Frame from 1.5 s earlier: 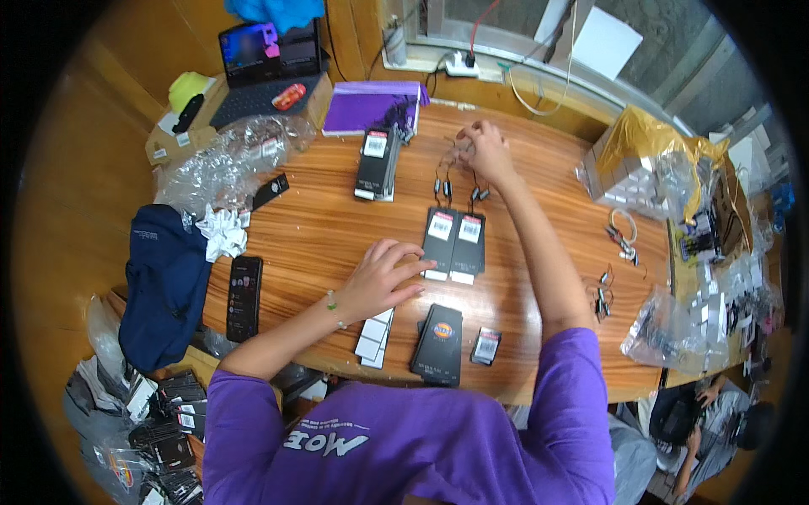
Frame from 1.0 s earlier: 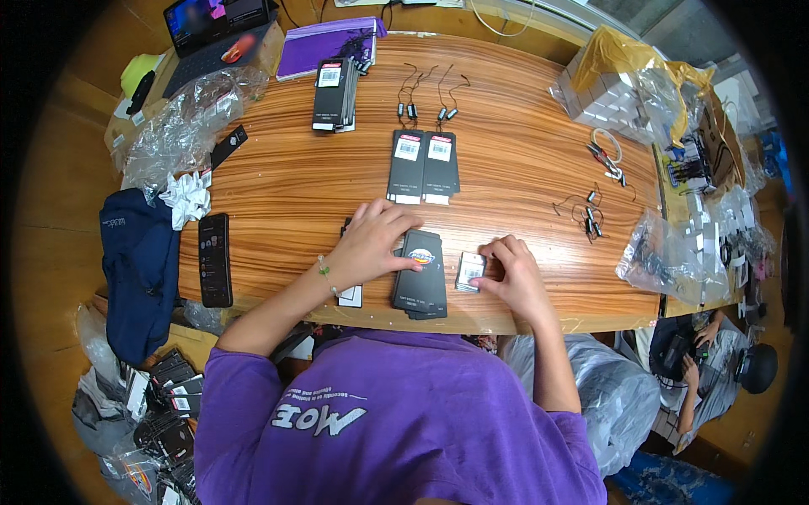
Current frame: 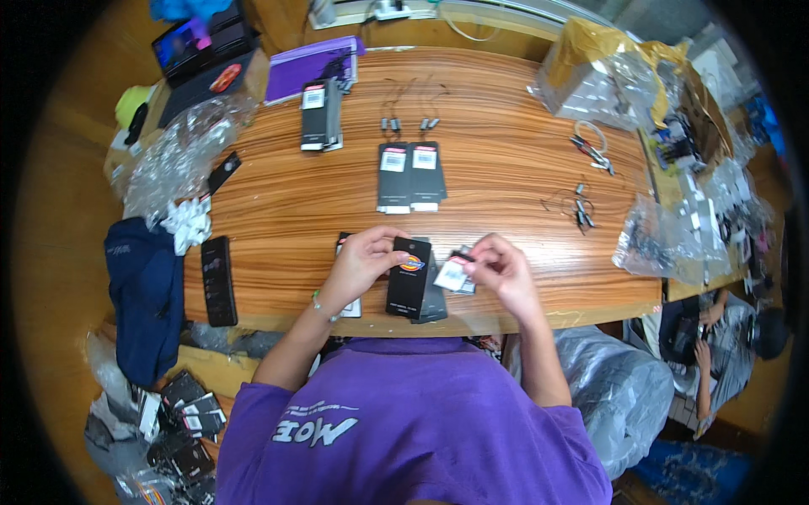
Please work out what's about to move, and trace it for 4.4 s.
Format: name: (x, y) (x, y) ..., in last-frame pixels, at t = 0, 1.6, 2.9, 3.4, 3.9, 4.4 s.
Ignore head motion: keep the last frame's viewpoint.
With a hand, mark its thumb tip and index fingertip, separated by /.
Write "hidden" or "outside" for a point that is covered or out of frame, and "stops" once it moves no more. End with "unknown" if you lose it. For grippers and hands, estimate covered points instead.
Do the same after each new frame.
black logo hang tag: (407, 278) (452, 275) (405, 218) (413, 195) (404, 226) (399, 218)
small barcode tag: (454, 271) (454, 267) (406, 214) (407, 215) (407, 216) hidden
black string with seal clasp: hidden (475, 234) hidden (452, 208) (430, 210) (431, 207)
left hand: (406, 258)/(409, 239) (441, 258)/(451, 248) (403, 214)/(405, 196) (399, 213)/(403, 200) (410, 213)/(408, 195) (418, 222)/(417, 206)
right hand: (464, 266)/(470, 255) (487, 236)/(495, 226) (518, 197)/(525, 185) (456, 223)/(460, 207) (434, 221)/(441, 197) (435, 216)/(444, 189)

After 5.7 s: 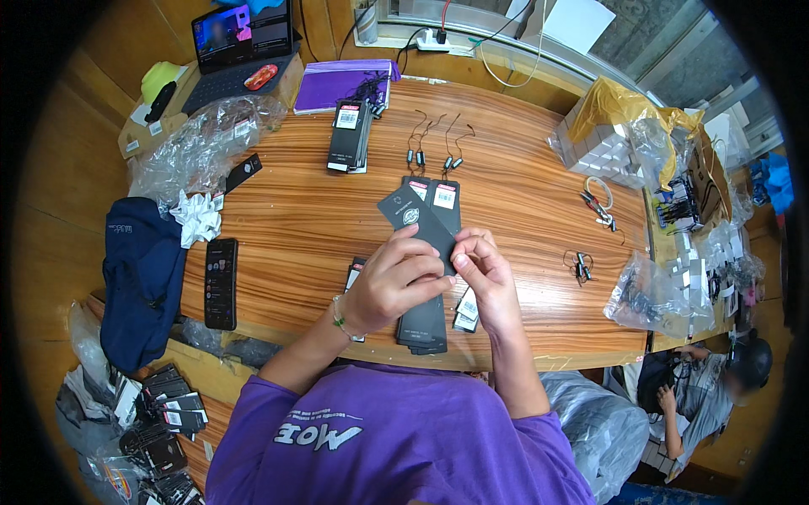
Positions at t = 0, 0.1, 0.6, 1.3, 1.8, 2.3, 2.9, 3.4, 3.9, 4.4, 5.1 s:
black logo hang tag: (418, 223) (424, 235) (481, 287) (465, 269) (463, 275) (434, 290) (434, 290) (428, 292) (435, 293) (433, 287) (455, 293)
black string with seal clasp: hidden hidden (498, 295) (480, 274) (461, 273) hidden hidden hidden hidden (470, 285) (486, 268)
long white label tag: (355, 284) (355, 284) (355, 284) (371, 286) (355, 297) (414, 288) (435, 272) (412, 244) (415, 232) (426, 240) (473, 276)
left hand: (433, 285)/(452, 282) (434, 284)/(450, 280) (402, 287)/(407, 249) (369, 267)/(367, 258) (352, 265)/(347, 256) (424, 276)/(422, 264) (435, 281)/(433, 269) (426, 277)/(437, 265) (431, 283)/(449, 273) (441, 289)/(449, 268) (454, 279)/(447, 255)
right hand: (457, 254)/(457, 256) (475, 246)/(473, 248) (560, 250)/(558, 239) (485, 256)/(491, 237) (474, 262)/(480, 237) (449, 273)/(453, 246) (455, 274)/(462, 240) (453, 264)/(448, 250) (465, 263)/(466, 263) (519, 288)/(511, 283) (574, 263)/(563, 255)

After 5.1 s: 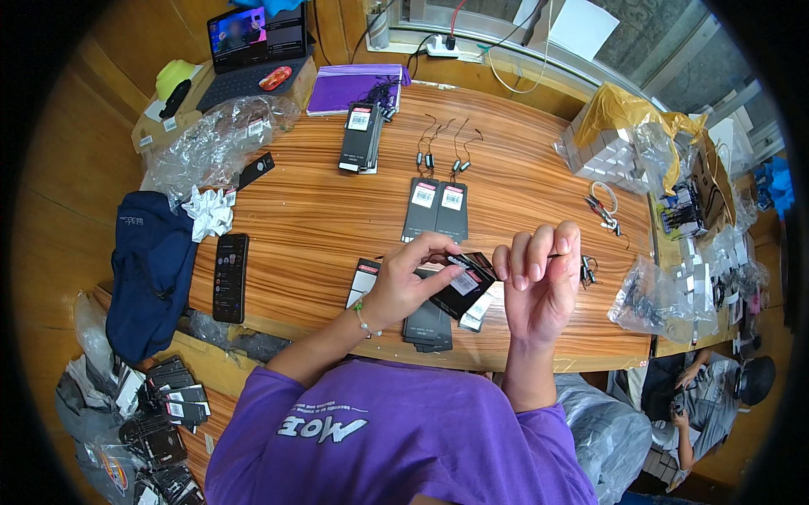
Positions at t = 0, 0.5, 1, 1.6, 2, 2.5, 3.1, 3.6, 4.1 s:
black logo hang tag: (460, 288) (437, 273) (455, 287) (435, 308) (450, 280) (442, 259) (456, 212) stops
small barcode tag: (465, 282) (441, 269) (462, 284) (458, 265) (455, 254) (453, 241) (459, 195) (452, 197) (452, 197)
black string with seal clasp: (490, 263) (450, 254) (453, 268) (454, 286) (452, 240) (496, 199) (479, 151) (459, 164) (463, 164)
long white label tag: (478, 270) hidden hidden hidden hidden (421, 294) (448, 242) (446, 243) hidden
left hand: (460, 276)/(453, 252) (450, 267)/(444, 245) (446, 274)/(448, 256) (450, 294)/(454, 276) (447, 250)/(447, 219) (446, 246)/(450, 207) (457, 202)/(453, 181) (435, 225)/(431, 189) (427, 306)/(425, 266)
right hand: (574, 256)/(564, 249) (485, 260)/(494, 242) (468, 277)/(478, 259) (468, 291)/(479, 267) (463, 248)/(444, 256) (510, 189)/(492, 187) (493, 99)/(484, 100) (470, 113)/(467, 113) (484, 287)/(491, 273)

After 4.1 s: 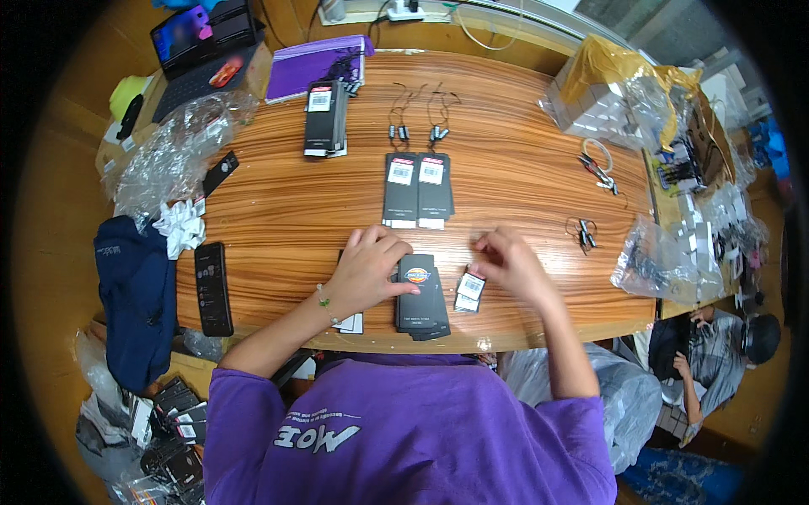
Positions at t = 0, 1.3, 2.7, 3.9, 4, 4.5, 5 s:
black logo hang tag: (417, 292) (428, 290) (437, 288) (425, 268) (420, 258) (417, 254) (415, 262)
small barcode tag: (471, 285) (433, 287) (444, 287) (431, 265) (424, 255) (421, 247) (419, 253)
black string with seal clasp: hidden hidden (455, 264) (476, 246) (484, 248) hidden hidden
left hand: (417, 291)/(410, 249) (419, 271)/(423, 250) (437, 285)/(444, 276) (423, 256)/(429, 245) (418, 245)/(421, 234) (415, 244)/(413, 235) (420, 251)/(417, 245)
right hand: (476, 264)/(483, 248) (437, 281)/(445, 256) (480, 264)/(474, 240) (545, 239)/(545, 230) (516, 239)/(516, 234) (440, 253)/(447, 255) (437, 251)/(443, 255)

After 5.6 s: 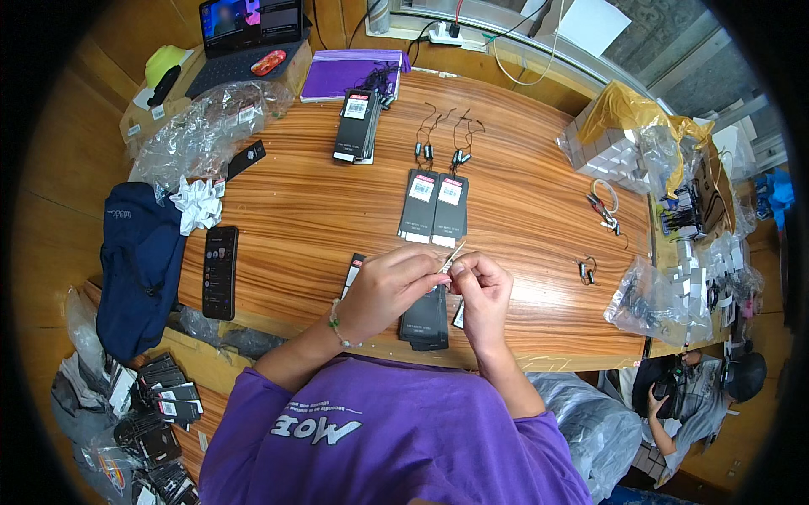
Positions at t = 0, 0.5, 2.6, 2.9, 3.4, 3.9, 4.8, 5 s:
black logo hang tag: (450, 259) (456, 257) (499, 265) (496, 279) (477, 277) (473, 279) (468, 286) (466, 284)
black string with seal clasp: hidden hidden (515, 254) (501, 261) (495, 257) (486, 260) hidden hidden
long white label tag: (353, 278) (353, 278) (353, 278) (365, 295) (400, 276) (367, 293) (445, 275) (470, 259)
left hand: (442, 283)/(437, 272) (442, 279)/(440, 268) (360, 288)/(365, 254) (373, 272)/(374, 259) (405, 239)/(405, 235) (372, 264)/(368, 258) (452, 280)/(452, 265) (454, 283)/(459, 268)
right hand: (454, 265)/(451, 273) (457, 262)/(463, 257) (560, 251)/(572, 233) (535, 256)/(548, 238) (489, 261)/(500, 240) (484, 262)/(495, 239) (470, 260)/(481, 244) (476, 258)/(477, 241)

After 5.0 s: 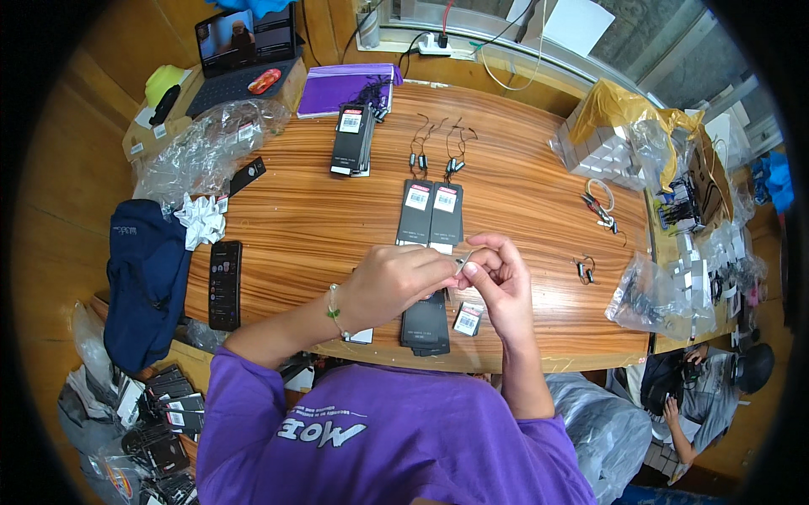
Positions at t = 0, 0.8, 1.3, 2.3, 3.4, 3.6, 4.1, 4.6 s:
black logo hang tag: (461, 288) (451, 280) (467, 253) (434, 257) (433, 270) (429, 275) (418, 288) (424, 312)
black string with seal clasp: hidden (474, 265) (475, 252) (420, 240) (446, 257) (446, 259) (445, 261) (453, 280)
long white label tag: (460, 261) (446, 241) (492, 216) (494, 222) hidden hidden hidden hidden
left hand: (449, 287)/(453, 272) (448, 269)/(457, 258) (472, 264)/(469, 239) (425, 258)/(432, 232) (439, 258)/(432, 247) (441, 260)/(433, 250) (436, 256)/(444, 252) (443, 267)/(450, 265)
right hand: (469, 262)/(470, 245) (550, 241)/(537, 239) (560, 225)/(549, 225) (528, 247)/(517, 246) (457, 268)/(467, 260) (456, 267)/(464, 259) (455, 268)/(464, 253) (455, 286)/(460, 262)

